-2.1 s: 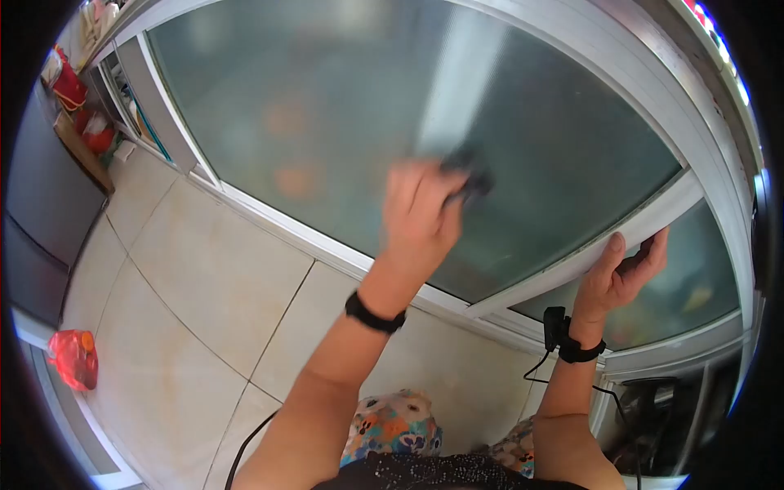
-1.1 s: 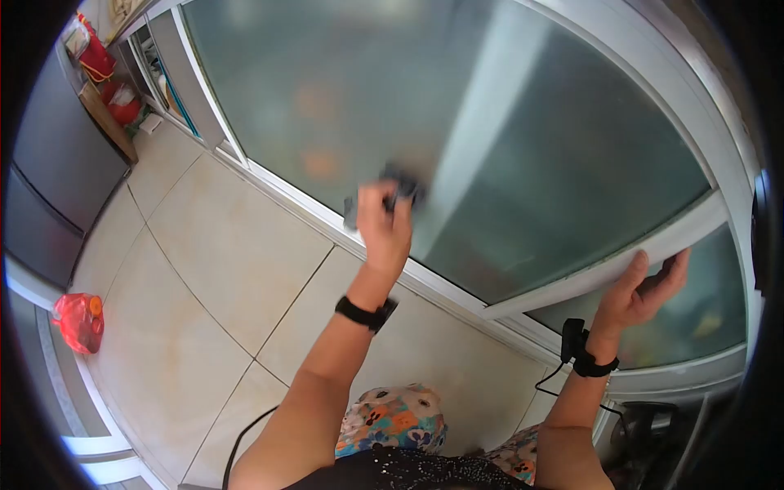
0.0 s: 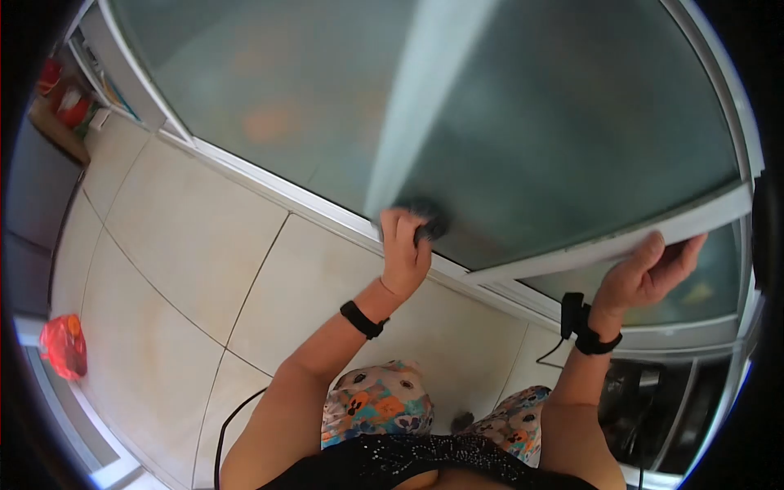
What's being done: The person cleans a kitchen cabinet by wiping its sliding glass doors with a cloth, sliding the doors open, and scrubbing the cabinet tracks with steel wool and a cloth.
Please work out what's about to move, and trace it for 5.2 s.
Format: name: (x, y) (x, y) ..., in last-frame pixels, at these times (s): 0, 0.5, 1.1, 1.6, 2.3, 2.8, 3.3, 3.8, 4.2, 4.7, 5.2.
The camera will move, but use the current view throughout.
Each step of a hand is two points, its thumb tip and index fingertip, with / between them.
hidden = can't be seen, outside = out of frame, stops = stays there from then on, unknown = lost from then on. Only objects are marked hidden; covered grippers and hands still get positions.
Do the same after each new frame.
dark grey cloth: (424, 220) (445, 255) (464, 237) (506, 248) (531, 259) (487, 299) (678, 231) (343, 21) (528, 55) (548, 45) outside
left hand: (423, 236)/(428, 221) (465, 272)/(475, 266) (490, 255)/(513, 250) (489, 245)/(495, 232) (519, 261)/(530, 253) (495, 265)/(506, 263) (700, 160)/(720, 160) outside (570, 132)/(614, 108) outside unknown
right hand: (661, 238)/(700, 230) (654, 232)/(699, 230) (646, 224)/(695, 219) (645, 225)/(692, 222) (651, 231)/(692, 225) (650, 237)/(692, 227) (649, 243)/(685, 231) (613, 192)/(681, 173) (601, 186)/(663, 165) (599, 187)/(662, 168) (601, 197)/(664, 178)

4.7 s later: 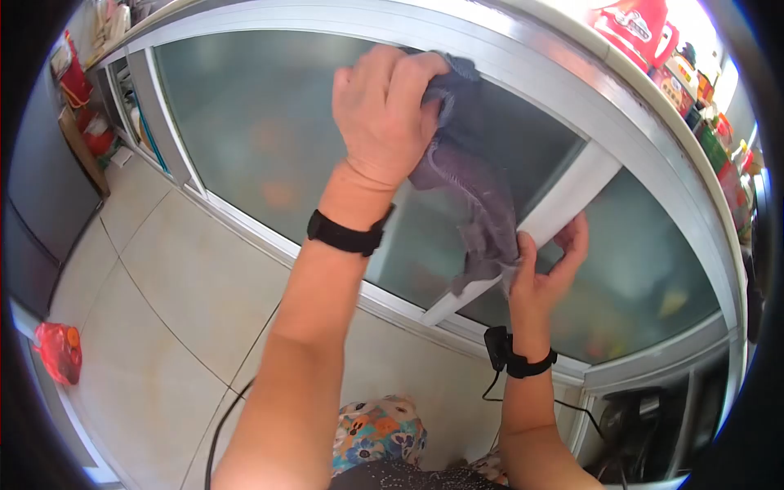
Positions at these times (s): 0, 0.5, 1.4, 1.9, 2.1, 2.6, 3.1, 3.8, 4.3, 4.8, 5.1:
dark grey cloth: (466, 153) (324, 47) (351, 199) (302, 203) (403, 236) (334, 229) (340, 242) (413, 190) (287, 125) (212, 168) (291, 220)
left hand: (409, 100)/(431, 63) (329, 46)/(316, 26) (332, 188)/(331, 183) (345, 208)/(344, 199) (363, 228)/(354, 216) (345, 229)/(335, 218) (333, 233)/(326, 226) (413, 213)/(416, 219) (277, 78)/(267, 52) (215, 161)/(214, 161) (306, 225)/(292, 219)
right hand: (525, 232)/(575, 208) (528, 239)/(578, 214) (555, 250)/(601, 232) (565, 257)/(607, 237) (577, 257)/(616, 242) (566, 255)/(606, 235) (570, 255)/(610, 237) (588, 260)/(626, 245) (613, 274)/(645, 257) (601, 268)/(634, 254) (596, 273)/(626, 261)

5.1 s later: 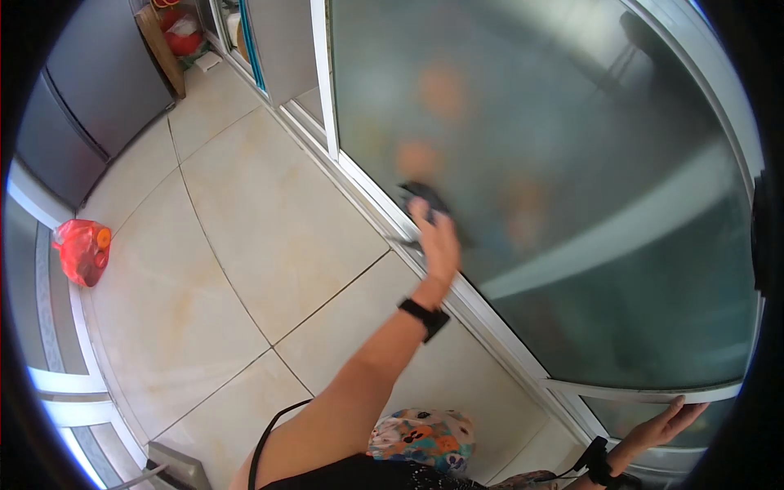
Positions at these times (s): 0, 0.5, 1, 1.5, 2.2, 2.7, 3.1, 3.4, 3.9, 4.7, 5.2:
dark grey cloth: (423, 202) (369, 155) (374, 157) (393, 195) (343, 160) (459, 194) (567, 146) (496, 276) (554, 340) (671, 266) (685, 332)
left hand: (442, 216)/(423, 199) (384, 168)/(386, 169) (380, 146)/(387, 148) (406, 191)/(393, 183) (346, 143)/(356, 149) (508, 245)/(500, 216) (600, 233)/(582, 190) (512, 314)/(507, 292) (553, 368)/(564, 351) (674, 318)/(692, 298) (671, 336)/(699, 316)
right hand: (687, 401)/(706, 398) (686, 399)/(705, 397) (690, 399)/(715, 394) (698, 401)/(719, 396) (700, 394)/(721, 388) (694, 392)/(717, 385) stops

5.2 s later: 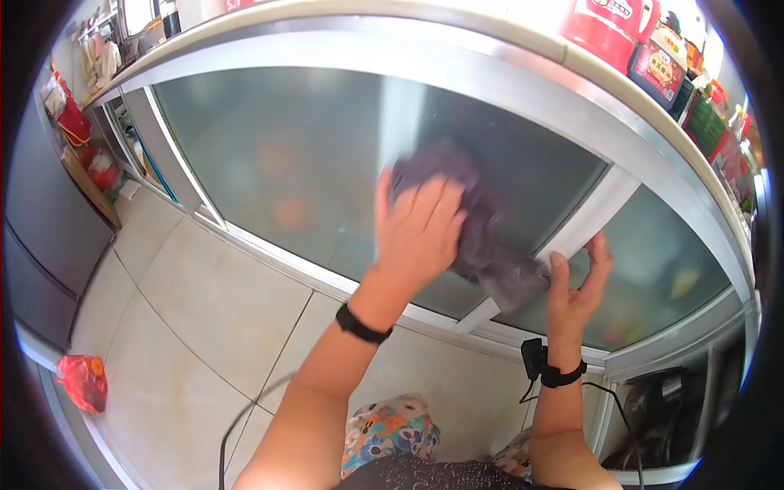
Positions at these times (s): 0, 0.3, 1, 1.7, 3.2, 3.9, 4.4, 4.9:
dark grey cloth: (463, 208) (475, 143) (514, 203) (518, 195) (504, 178) (489, 309) (559, 243) (455, 298)
left hand: (456, 220)/(458, 189) (487, 192)/(499, 158) (482, 195)/(492, 160) (515, 204)/(514, 178) (475, 176)/(496, 147) (485, 306)/(496, 300) (555, 246)/(570, 234) (459, 313)/(464, 312)
right hand: (560, 255)/(598, 227) (558, 254)/(596, 226) (559, 256)/(597, 227) (564, 259)/(602, 232) (570, 260)/(604, 236) (571, 257)/(606, 234) (568, 264)/(595, 244) (576, 258)/(597, 246)

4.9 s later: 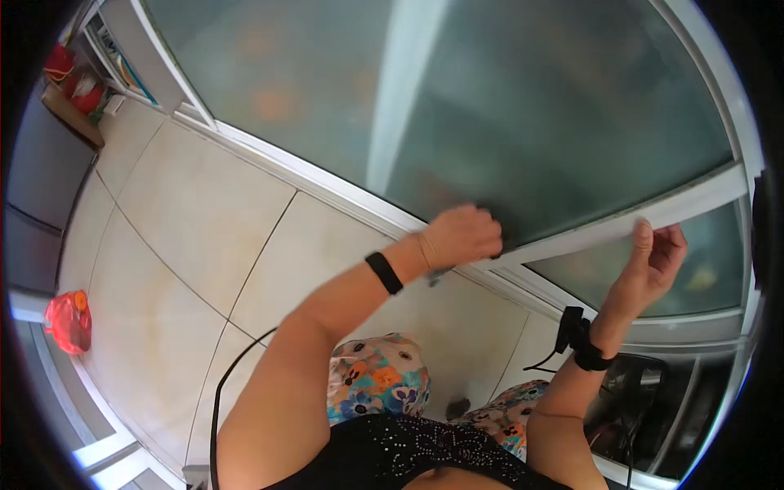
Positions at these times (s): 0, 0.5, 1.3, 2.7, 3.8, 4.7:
dark grey cloth: (480, 227) (258, 139) (160, 82) (242, 143) (423, 155) (222, 48)
left hand: (482, 247)/(488, 246) (286, 121)/(269, 122) (172, 47)/(174, 46) (223, 126)/(217, 120) (390, 134)/(418, 110) (217, 10)/outside
right hand: (643, 221)/(663, 216) (648, 227)/(665, 218) (681, 239)/(688, 227) (669, 269)/(673, 283) (698, 236)/(705, 227) (600, 182)/(626, 183)

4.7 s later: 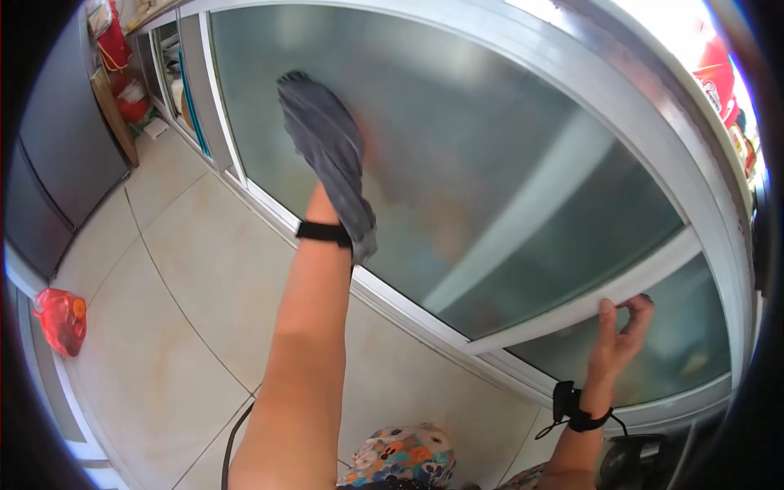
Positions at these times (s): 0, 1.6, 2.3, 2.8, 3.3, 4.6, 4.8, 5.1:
dark grey cloth: (326, 147) (414, 285) (498, 205) (400, 275) (396, 284) (535, 339) (641, 261) (543, 334)
frosted glass sliding door: (410, 159) (424, 182) (433, 189) (433, 189) (433, 189) (442, 176) (416, 164) (409, 161)
left hand: (331, 109)/(358, 90) (430, 275)/(428, 263) (525, 235)/(519, 213) (409, 253)/(415, 254) (384, 294)/(379, 281) (533, 311)/(520, 301) (516, 300)/(502, 289) (505, 295)/(494, 285)
right hand: (607, 302)/(623, 300) (587, 286)/(606, 284) (574, 361)/(586, 354) (587, 382)/(595, 379) (582, 380)/(587, 378) (529, 356)/(523, 345) (623, 300)/(632, 283) (540, 353)/(534, 342)

